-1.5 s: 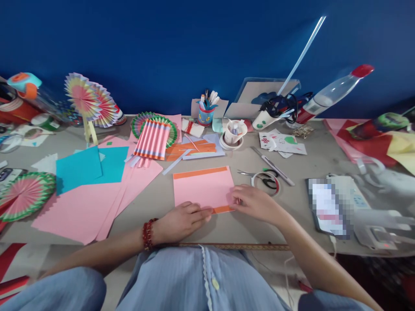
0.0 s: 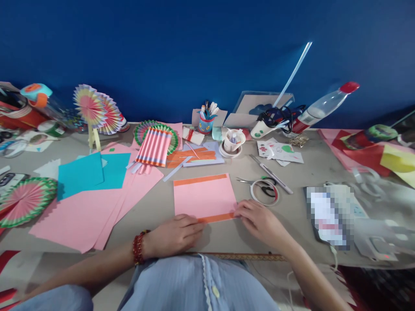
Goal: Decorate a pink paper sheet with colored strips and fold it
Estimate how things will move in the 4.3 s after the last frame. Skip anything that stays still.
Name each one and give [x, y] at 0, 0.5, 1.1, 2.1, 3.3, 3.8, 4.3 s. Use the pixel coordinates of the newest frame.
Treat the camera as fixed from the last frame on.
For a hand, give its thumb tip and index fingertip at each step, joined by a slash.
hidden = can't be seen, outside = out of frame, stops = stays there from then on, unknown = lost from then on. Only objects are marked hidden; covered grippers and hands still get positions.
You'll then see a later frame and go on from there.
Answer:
pink paper sheet with orange borders: [204, 199] [204, 199] [204, 199] [201, 199] [197, 209] stops
left hand: [195, 241]/[201, 236] [172, 220]/[178, 212] [173, 220]/[181, 205] [178, 212]/[178, 185] [180, 213]/[186, 193] [177, 196]/[173, 175] [177, 194]/[173, 175]
right hand: [247, 216]/[236, 219] [241, 210]/[234, 207] [243, 215]/[234, 213] [229, 201]/[223, 183] [203, 161]/[197, 160] [192, 166]/[191, 162] [188, 156]/[191, 159]

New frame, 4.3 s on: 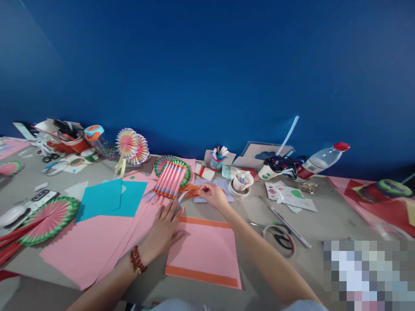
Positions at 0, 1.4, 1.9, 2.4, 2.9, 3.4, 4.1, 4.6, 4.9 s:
short orange paper strip: [193, 188] [230, 250] [235, 230] [234, 228] stops
left hand: [185, 231]/[183, 209] [228, 250]/[223, 255] [228, 235]/[235, 232] [225, 235]/[231, 231] stops
right hand: [199, 192]/[201, 195] [236, 253]/[234, 255] [241, 227]/[243, 234] stops

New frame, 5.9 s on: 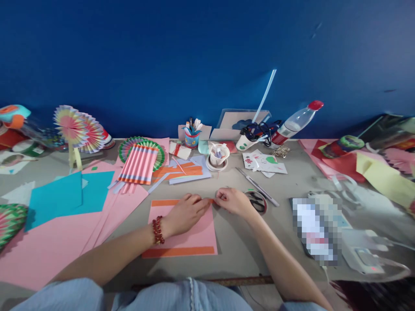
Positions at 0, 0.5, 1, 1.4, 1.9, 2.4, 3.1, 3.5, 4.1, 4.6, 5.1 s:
short orange paper strip: [211, 200] [213, 200] [216, 201] [218, 202] [219, 204] [221, 222] [215, 249] stops
left hand: [200, 211]/[209, 205] [202, 211]/[211, 206] [200, 211]/[212, 208] [202, 213]/[211, 205] [202, 214]/[211, 203] [202, 214]/[210, 206] [204, 262]/[217, 253] [203, 266]/[214, 252] [204, 269]/[216, 253] stops
right hand: [217, 199]/[219, 203] [217, 200]/[219, 203] [218, 201]/[218, 203] [218, 202]/[218, 205] [220, 205]/[218, 208] [226, 221]/[227, 226] [227, 248]/[226, 253] stops

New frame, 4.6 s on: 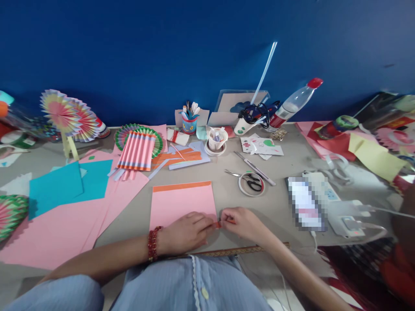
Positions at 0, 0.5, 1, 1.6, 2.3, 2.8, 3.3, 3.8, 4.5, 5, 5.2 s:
pink paper sheet with orange borders: [183, 207] [183, 207] [183, 207] [183, 207] [183, 207] [183, 207] [183, 207] [183, 207] [180, 208] [183, 215] [183, 218]
short orange paper strip: [217, 225] [218, 225] [228, 222] [226, 226] [223, 226] [223, 225] [227, 227] [234, 201] [214, 166] stops
left hand: [208, 244]/[216, 228] [208, 244]/[214, 229] [206, 240]/[213, 233] [207, 241]/[211, 235] [209, 234]/[214, 232] [208, 236]/[213, 231] [208, 236]/[214, 230] [210, 241]/[218, 231] [200, 228]/[215, 221] [199, 192]/[195, 180] [197, 193]/[195, 183]
right hand: [227, 223]/[225, 227] [226, 223]/[225, 227] [224, 224]/[225, 225] [226, 225]/[225, 229] [228, 225]/[226, 229] [229, 226]/[226, 228] [229, 226]/[226, 232] [239, 206]/[234, 201] [209, 189]/[203, 175] [252, 181]/[249, 178] [256, 180]/[254, 170]

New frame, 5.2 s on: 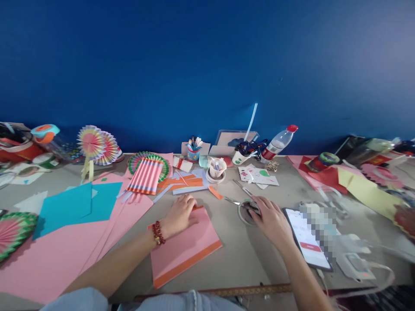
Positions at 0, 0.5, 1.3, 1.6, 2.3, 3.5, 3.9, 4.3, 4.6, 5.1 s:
pink paper sheet with orange borders: [184, 244] [184, 250] [185, 244] [189, 248] [192, 250] [193, 250] [193, 250] [192, 247] [183, 221] [179, 211]
black-handled scissors: [243, 205] [241, 205] [254, 215] [231, 216] [218, 218] [217, 217] [218, 218] [226, 214] [226, 210] [215, 200]
left hand: [199, 219]/[196, 209] [198, 218]/[201, 210] [197, 205]/[197, 211] [198, 204]/[200, 210] [196, 210]/[205, 213] [200, 209]/[207, 214] [201, 209]/[206, 214] [199, 207]/[204, 211] [190, 198]/[197, 196] [188, 215]/[196, 210]
right hand: [254, 209]/[251, 198] [241, 204]/[237, 201] [260, 222]/[260, 220] [238, 226]/[237, 221] [229, 226]/[229, 222] [227, 227]/[227, 222] [227, 227]/[226, 223] [226, 224]/[229, 221] [219, 225]/[223, 221] [209, 213]/[216, 209]

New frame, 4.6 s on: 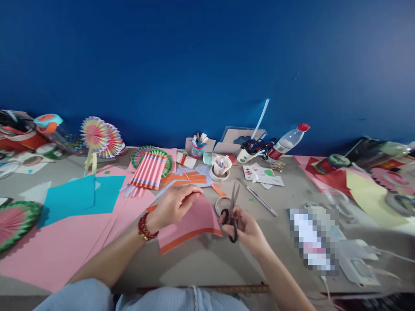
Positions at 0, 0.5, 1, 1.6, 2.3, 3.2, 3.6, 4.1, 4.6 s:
pink paper sheet with orange borders: [186, 218] [182, 207] [178, 202] [168, 190] [169, 190] [168, 191] [168, 191] [172, 197] [179, 223]
black-handled scissors: [231, 210] [220, 199] [215, 197] [205, 223] [198, 219] [198, 219] [199, 220] [226, 211] [250, 210]
left hand: [195, 196]/[203, 194] [194, 213]/[202, 208] unknown
right hand: [224, 225]/[228, 220] [213, 212]/[220, 208] [202, 212]/[213, 206] [201, 239]/[209, 233] [196, 232]/[205, 230] [197, 234]/[206, 231] [198, 233]/[208, 233] [223, 220]/[228, 219] [252, 217]/[259, 217]

